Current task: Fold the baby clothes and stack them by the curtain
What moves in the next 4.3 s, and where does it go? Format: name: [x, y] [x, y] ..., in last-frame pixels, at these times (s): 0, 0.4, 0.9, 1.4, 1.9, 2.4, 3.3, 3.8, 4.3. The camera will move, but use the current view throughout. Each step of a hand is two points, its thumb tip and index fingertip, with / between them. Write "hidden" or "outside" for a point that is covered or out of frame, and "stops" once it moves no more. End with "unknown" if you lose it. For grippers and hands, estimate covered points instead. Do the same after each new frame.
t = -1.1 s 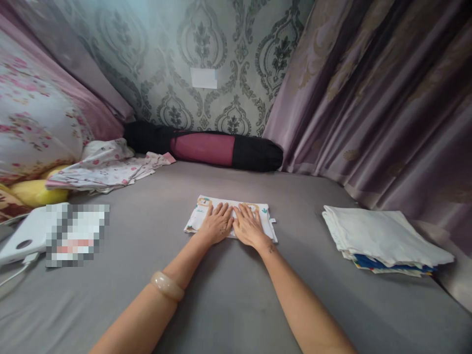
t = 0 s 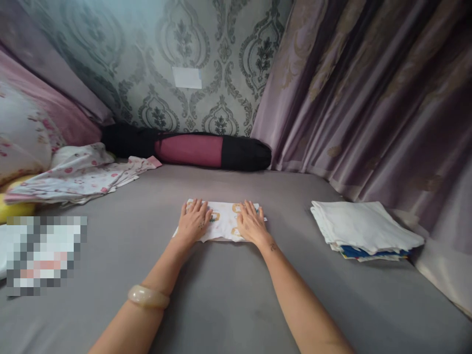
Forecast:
left hand: [210, 212]/[209, 205] [209, 214]/[207, 207] [199, 212]/[197, 203] [198, 207]/[197, 200] [187, 204]/[189, 200] [185, 204]/[189, 200] [181, 203]/[184, 199] stops
right hand: [240, 215]/[240, 205] [241, 216]/[241, 206] [247, 214]/[252, 204] [245, 212]/[249, 202] [239, 214]/[243, 205] [225, 213]/[230, 203] [211, 214]/[217, 203] [209, 216]/[215, 205] [196, 215]/[202, 203]

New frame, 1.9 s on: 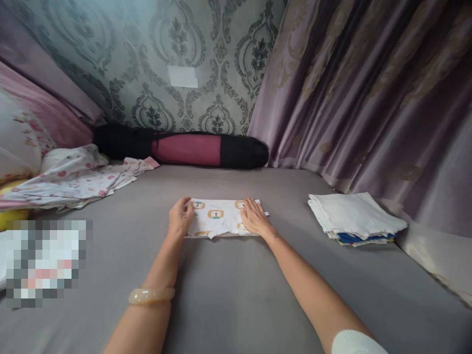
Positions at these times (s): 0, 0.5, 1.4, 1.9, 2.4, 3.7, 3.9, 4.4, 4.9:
left hand: [191, 203]/[192, 199] [189, 203]/[192, 199] [185, 202]/[187, 199] [184, 202]/[186, 199] [182, 201]/[185, 198] [178, 201]/[182, 197] [186, 200]/[190, 196] [205, 214]/[209, 203] [209, 213]/[214, 205]
right hand: [242, 210]/[245, 202] [229, 210]/[232, 200] [216, 212]/[220, 201] [214, 214]/[217, 203] [201, 213]/[205, 202] [186, 212]/[190, 201] [195, 210]/[197, 199] unknown

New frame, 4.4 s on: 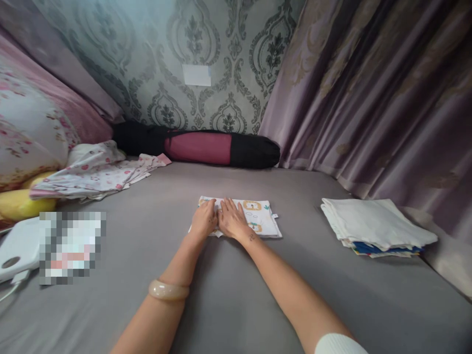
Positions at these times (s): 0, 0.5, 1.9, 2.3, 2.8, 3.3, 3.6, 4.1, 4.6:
white baby garment with orange lion print: [235, 217] [235, 217] [235, 217] [235, 217] [235, 218] [234, 218] [234, 219] [248, 212] [331, 205]
left hand: [213, 212]/[218, 202] [217, 212]/[222, 204] [227, 211]/[224, 203] [222, 213]/[220, 205] [207, 202]/[205, 199] [202, 211]/[196, 213] [207, 211]/[196, 213] [224, 196]/[212, 199] [307, 193]/[295, 197]

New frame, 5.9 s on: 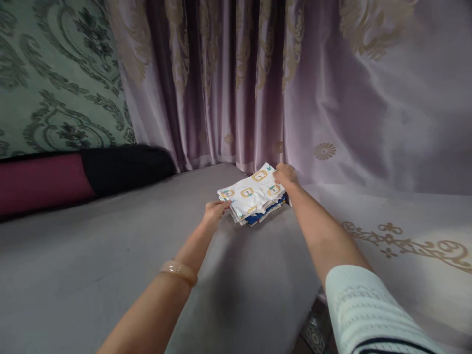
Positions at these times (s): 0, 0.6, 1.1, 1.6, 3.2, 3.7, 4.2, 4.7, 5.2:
left hand: [233, 200]/[229, 206] [248, 213]/[246, 202] [238, 219]/[237, 206] [150, 248]/[150, 235] unknown
right hand: [277, 174]/[276, 173] [261, 182]/[261, 179] [261, 183]/[262, 180] [237, 191]/[244, 184] [127, 278]/[136, 253] [125, 279]/[135, 253] [125, 278]/[135, 252] [122, 280]/[131, 256] [102, 277]/[98, 258]

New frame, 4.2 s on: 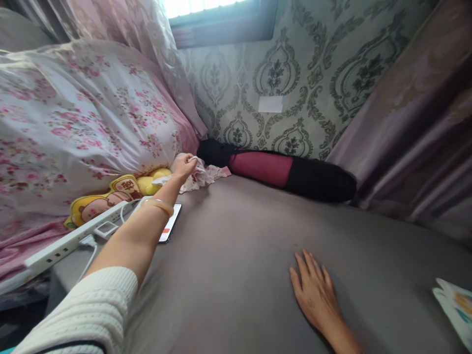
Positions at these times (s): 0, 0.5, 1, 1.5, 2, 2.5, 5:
pink-trimmed baby shirt with heart print: [198, 173] [236, 193] [264, 227] [269, 234] [273, 239] [278, 242] [305, 196]
left hand: [198, 159]/[197, 160] [244, 183]/[240, 184] [289, 224]/[283, 224] [302, 239]/[301, 246] [292, 269]/[296, 270] [301, 272]/[302, 268] [281, 135]/[273, 136]
right hand: [292, 270]/[297, 254] [291, 271]/[295, 255] [307, 267]/[305, 249] [311, 266]/[311, 257] [319, 263]/[317, 260] [328, 261]/[318, 257] [419, 158]/[414, 166]

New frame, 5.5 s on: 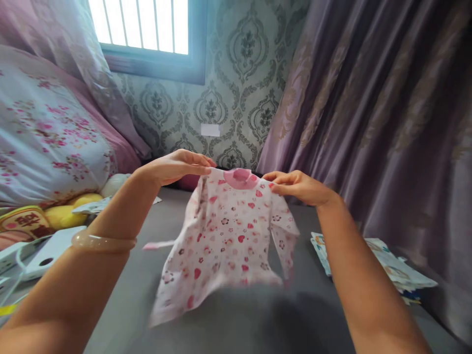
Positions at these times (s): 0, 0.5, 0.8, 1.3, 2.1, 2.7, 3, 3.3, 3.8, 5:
pink-trimmed baby shirt with heart print: [230, 236] [232, 206] [229, 211] [236, 199] [218, 233] [208, 296] [212, 294] [213, 294] [217, 274] [214, 272]
right hand: [270, 185]/[269, 188] [271, 187]/[268, 189] [270, 175]/[269, 177] [270, 167]/[270, 170] [292, 191]/[290, 184] [262, 211]/[263, 212] [253, 226]/[255, 227] [250, 228]/[252, 230] [248, 221]/[249, 223] [232, 216]/[230, 214]

